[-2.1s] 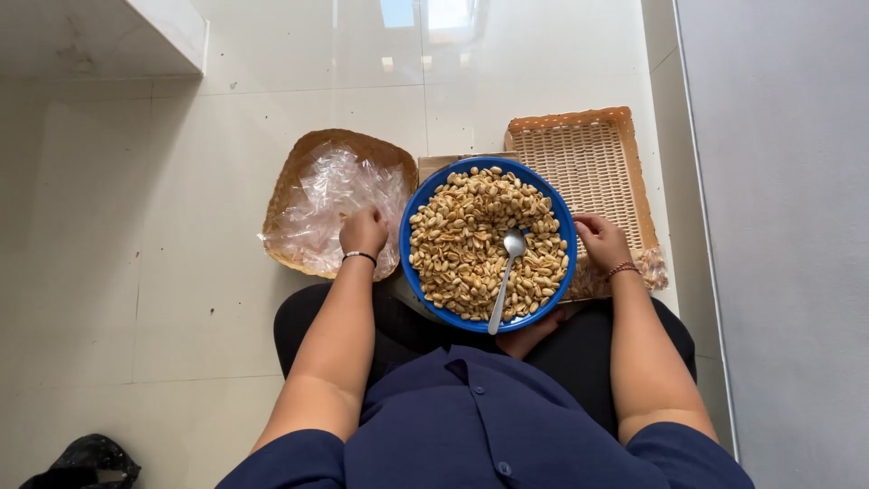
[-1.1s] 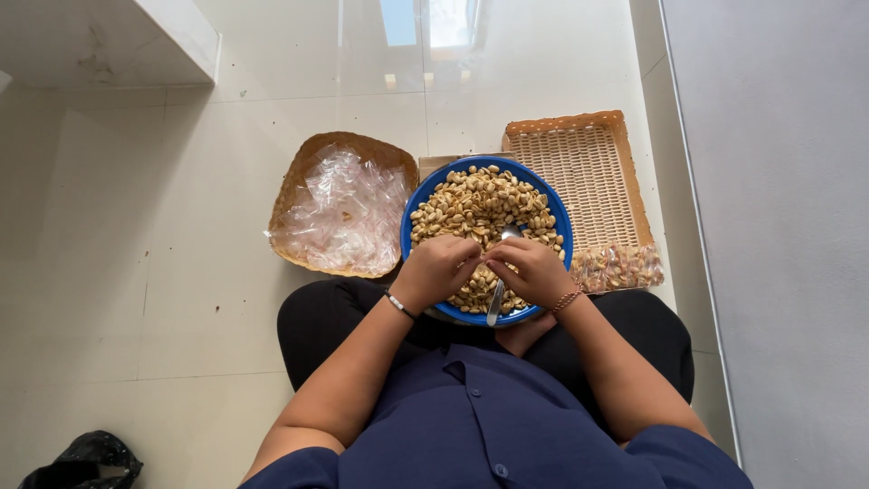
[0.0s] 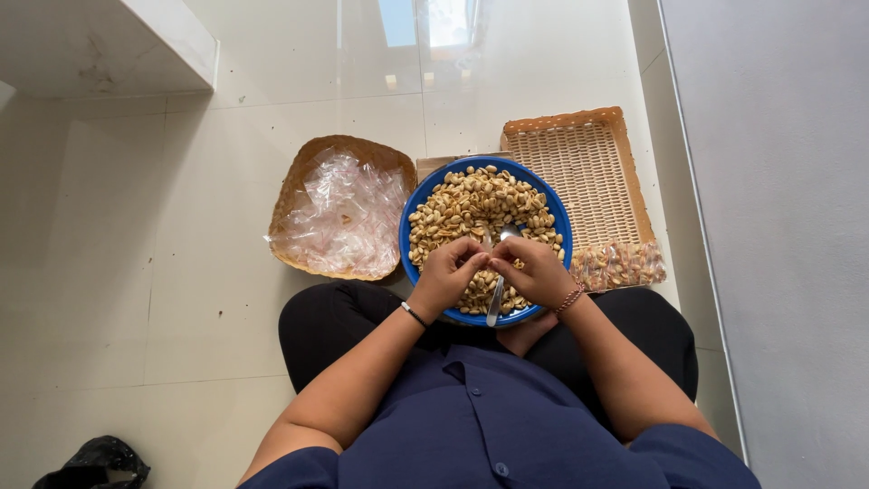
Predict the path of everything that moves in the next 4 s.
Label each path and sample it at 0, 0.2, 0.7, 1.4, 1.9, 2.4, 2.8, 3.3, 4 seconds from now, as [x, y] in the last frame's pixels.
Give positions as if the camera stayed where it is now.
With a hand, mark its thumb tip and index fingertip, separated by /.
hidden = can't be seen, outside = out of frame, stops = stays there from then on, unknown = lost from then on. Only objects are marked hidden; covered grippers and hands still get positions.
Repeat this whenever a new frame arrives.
small clear plastic bag: [487, 249] [486, 253] [485, 253] [481, 257] [482, 267] [480, 280] [479, 279] [476, 280] [458, 265]
left hand: [485, 255]/[486, 260] [481, 253]/[484, 259] [482, 261]/[483, 266] [478, 261]/[480, 256] [484, 273]/[486, 260] [494, 293]/[498, 274] [492, 285]/[489, 270] [489, 277]/[479, 277] [482, 266]/[468, 270]
right hand: [494, 262]/[494, 264] [497, 259]/[495, 261] [492, 258]/[490, 243] [492, 256]/[485, 260] [496, 260]/[492, 270] [488, 271]/[485, 280] [490, 271]/[475, 274] [487, 275]/[475, 280] [508, 266]/[506, 249]

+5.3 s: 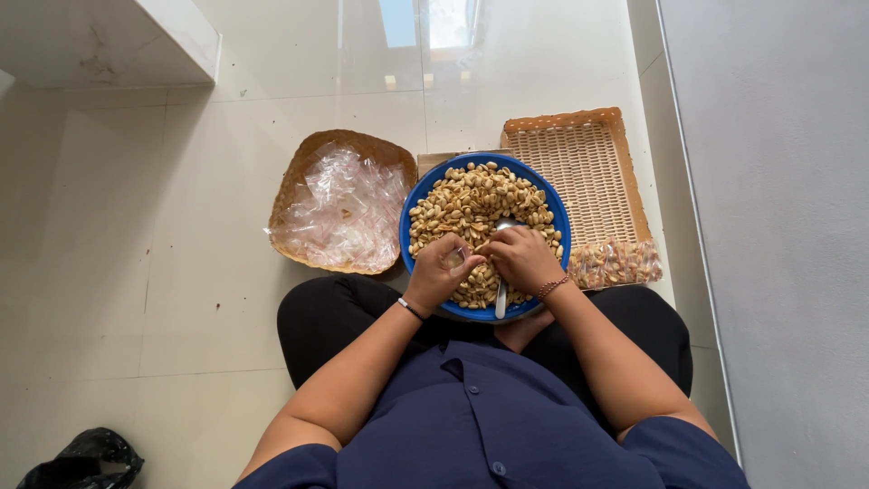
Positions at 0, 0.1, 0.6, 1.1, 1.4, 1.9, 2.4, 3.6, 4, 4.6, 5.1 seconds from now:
small clear plastic bag: [456, 257] [456, 257] [446, 254] [449, 254] [449, 254] [449, 253] [448, 253] [461, 245] [461, 245] [468, 253] [474, 250]
metal spoon: [504, 269] [504, 269] [502, 265] [500, 262] [497, 264] [506, 246] [560, 219] [551, 230] [551, 230] [548, 242] [561, 252]
right hand: [495, 255]/[488, 254] [494, 254]/[492, 255] [516, 289]/[497, 271] [497, 283]/[501, 275] [501, 290]/[492, 265] [510, 243]/[506, 239] [576, 203]/[568, 214] [570, 206]/[551, 221] [572, 207]/[552, 222] [543, 217]/[529, 235] [536, 234]/[531, 245]

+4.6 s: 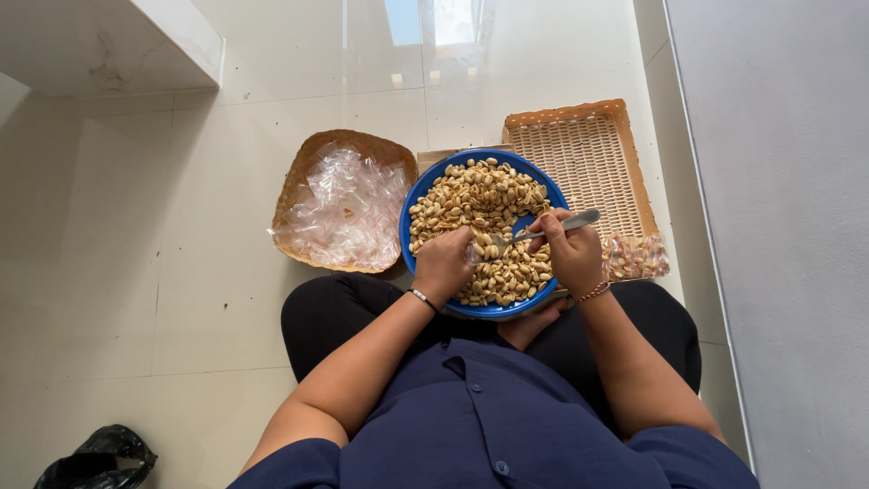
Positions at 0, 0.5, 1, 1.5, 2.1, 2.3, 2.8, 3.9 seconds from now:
small clear plastic bag: [471, 251] [477, 247] [480, 233] [475, 235] [462, 236] [462, 239] [460, 239] [476, 244]
metal spoon: [532, 235] [530, 242] [533, 239] [538, 238] [561, 225] [562, 225] [532, 229] [542, 230]
left hand: [472, 249]/[467, 247] [484, 257]/[476, 244] [494, 248]/[476, 232] [492, 243]/[475, 230] [485, 235]/[468, 235] [488, 236]/[468, 240] [488, 238]/[472, 241] [476, 246]/[473, 249]
right hand: [545, 214]/[531, 232] [537, 230]/[532, 241] [543, 240]/[537, 245] [551, 244]/[542, 244] [573, 213]/[572, 224] [575, 205]/[572, 218] [547, 210]/[538, 224] [562, 209]/[549, 225]

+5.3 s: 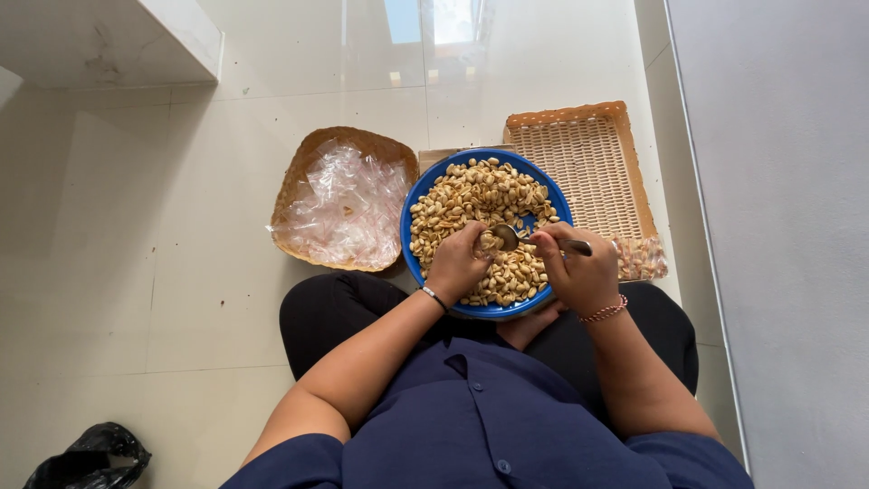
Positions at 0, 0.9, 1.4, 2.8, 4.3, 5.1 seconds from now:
small clear plastic bag: [485, 244] [474, 242] [474, 240] [474, 243] [503, 240] [493, 241]
metal spoon: [530, 242] [526, 248] [538, 239] [511, 253] [519, 254] [519, 254]
left hand: [491, 257]/[486, 236] [492, 241]/[483, 231] [493, 242]/[482, 230] [494, 243]/[489, 238] [503, 260]/[503, 247] [491, 257]/[494, 235]
right hand: [538, 234]/[536, 242] [541, 249]/[533, 250] [551, 238]/[540, 240] [525, 281]/[511, 273] [516, 243]/[523, 237] [508, 247]/[508, 245]

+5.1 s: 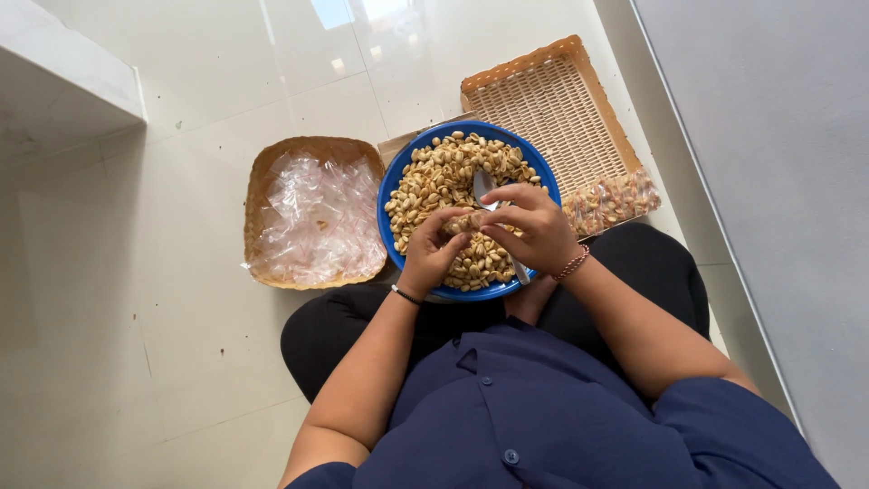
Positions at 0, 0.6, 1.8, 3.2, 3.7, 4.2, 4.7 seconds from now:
small clear plastic bag: [467, 223] [470, 227] [466, 231] [566, 186] hidden hidden hidden
left hand: [471, 237]/[468, 214] [466, 239]/[462, 223] [477, 241]/[474, 223] [430, 213]/[429, 204] stops
right hand: [482, 226]/[482, 224] [486, 232]/[488, 226] [480, 231]/[485, 226] [561, 179]/[564, 182] [553, 181]/[548, 183] [555, 186]/[548, 185] [560, 188]/[552, 186]

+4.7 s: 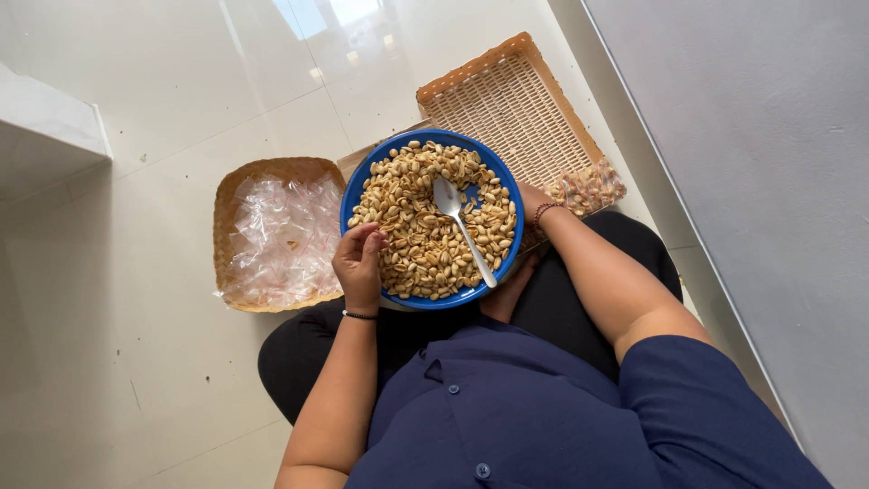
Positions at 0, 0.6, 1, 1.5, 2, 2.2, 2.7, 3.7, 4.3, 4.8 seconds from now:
small clear plastic bag: hidden hidden hidden hidden hidden hidden hidden [310, 242] [420, 224] [422, 247]
left hand: [375, 233]/[376, 225] [376, 236]/[376, 228] [373, 238]/[373, 230] [371, 242]/[371, 235] [283, 235]/[288, 232] [269, 241]/[260, 236] [320, 255]/[325, 251] [311, 240]/[311, 237] [436, 240]/[429, 243] [420, 253]/[423, 253]
right hand: [511, 192]/[505, 190] [502, 189]/[495, 185] [515, 189]/[509, 183] [582, 160]/[586, 169] [595, 147]/[608, 158] [609, 139]/[615, 141] [610, 146]/[613, 148] [588, 127]/[578, 122] [424, 259]/[430, 252] [430, 246]/[427, 255]

